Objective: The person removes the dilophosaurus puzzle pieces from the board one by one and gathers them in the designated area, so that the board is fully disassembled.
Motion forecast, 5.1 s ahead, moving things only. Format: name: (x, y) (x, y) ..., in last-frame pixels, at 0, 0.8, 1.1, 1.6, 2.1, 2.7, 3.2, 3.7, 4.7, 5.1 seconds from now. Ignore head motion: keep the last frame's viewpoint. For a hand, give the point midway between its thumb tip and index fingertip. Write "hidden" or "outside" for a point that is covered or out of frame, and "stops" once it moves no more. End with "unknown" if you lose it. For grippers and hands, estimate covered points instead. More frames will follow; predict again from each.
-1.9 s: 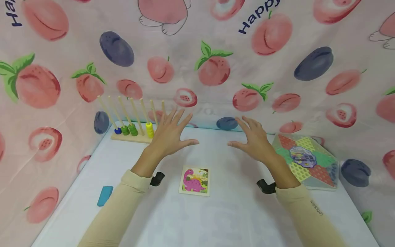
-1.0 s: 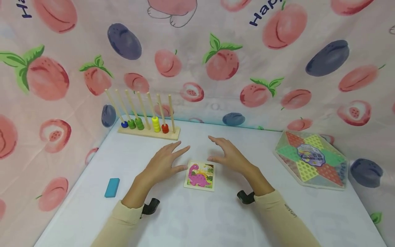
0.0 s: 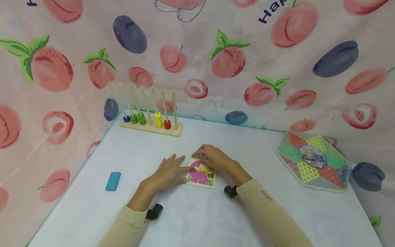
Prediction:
pink dinosaur head puzzle piece: (195, 165) (195, 165) (195, 165) (195, 165) (195, 164) (196, 163) (201, 154) (217, 150) (225, 149) (223, 150)
right hand: (196, 159) (197, 161) (197, 161) (197, 160) (197, 160) (197, 161) (202, 152) (217, 145) (225, 148) (224, 150)

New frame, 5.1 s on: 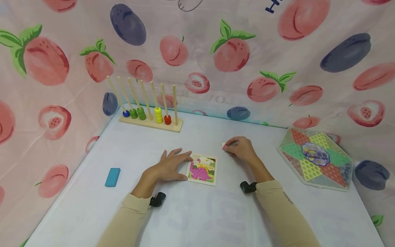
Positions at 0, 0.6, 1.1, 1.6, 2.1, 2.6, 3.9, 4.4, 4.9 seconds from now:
cream puzzle piece with pink tip: (203, 161) (203, 161) (203, 161) (203, 161) (203, 161) (203, 161) (202, 163) (202, 162) (207, 154)
right hand: (226, 147) (226, 147) (226, 148) (214, 146) (201, 158) (200, 162) (200, 164) (200, 165) (204, 156)

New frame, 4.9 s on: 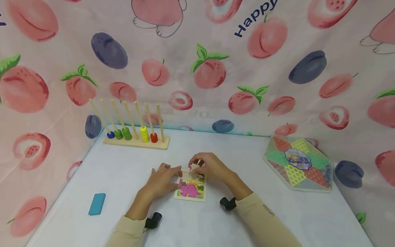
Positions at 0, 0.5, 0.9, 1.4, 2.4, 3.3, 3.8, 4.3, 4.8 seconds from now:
cream puzzle piece with pink tip: (194, 167) (212, 152) (223, 156) (226, 159) stops
right hand: (191, 170) (209, 152) (223, 156) (226, 159) (226, 160) (223, 155) (206, 164) (199, 180) (198, 181)

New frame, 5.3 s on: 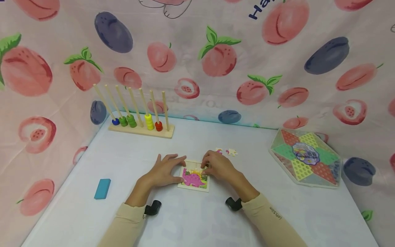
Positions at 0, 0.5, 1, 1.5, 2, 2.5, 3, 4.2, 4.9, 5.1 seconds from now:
cream, brown and green corner puzzle piece: (204, 168) (204, 169) (204, 168) (205, 167) (224, 154) (244, 149) (246, 152) stops
right hand: (203, 172) (203, 172) (202, 171) (203, 170) (221, 155) (242, 150) (245, 153) (245, 154) (241, 151) (233, 151)

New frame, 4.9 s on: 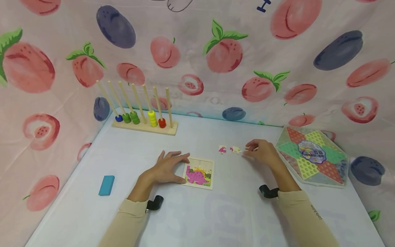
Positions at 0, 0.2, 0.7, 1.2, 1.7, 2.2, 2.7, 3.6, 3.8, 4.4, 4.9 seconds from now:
pink dinosaur neck puzzle piece: (191, 172) (191, 172) (191, 172) (191, 172) (191, 172) (191, 172) (191, 170) (198, 164) (205, 160) (222, 159) (221, 161)
right hand: (245, 150) (237, 149) (208, 160) (198, 171) (197, 172) (196, 172) (196, 172) (200, 168) (208, 163) (226, 161) (223, 162)

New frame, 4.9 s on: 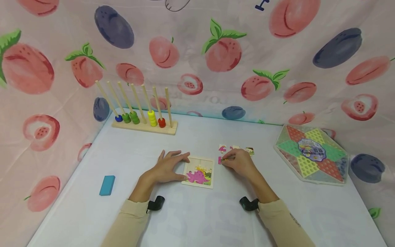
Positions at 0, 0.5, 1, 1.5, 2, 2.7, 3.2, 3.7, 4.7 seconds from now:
right hand: (223, 161) (223, 161) (223, 161) (224, 156) (205, 166) (199, 171) (199, 173) (199, 173) (201, 168)

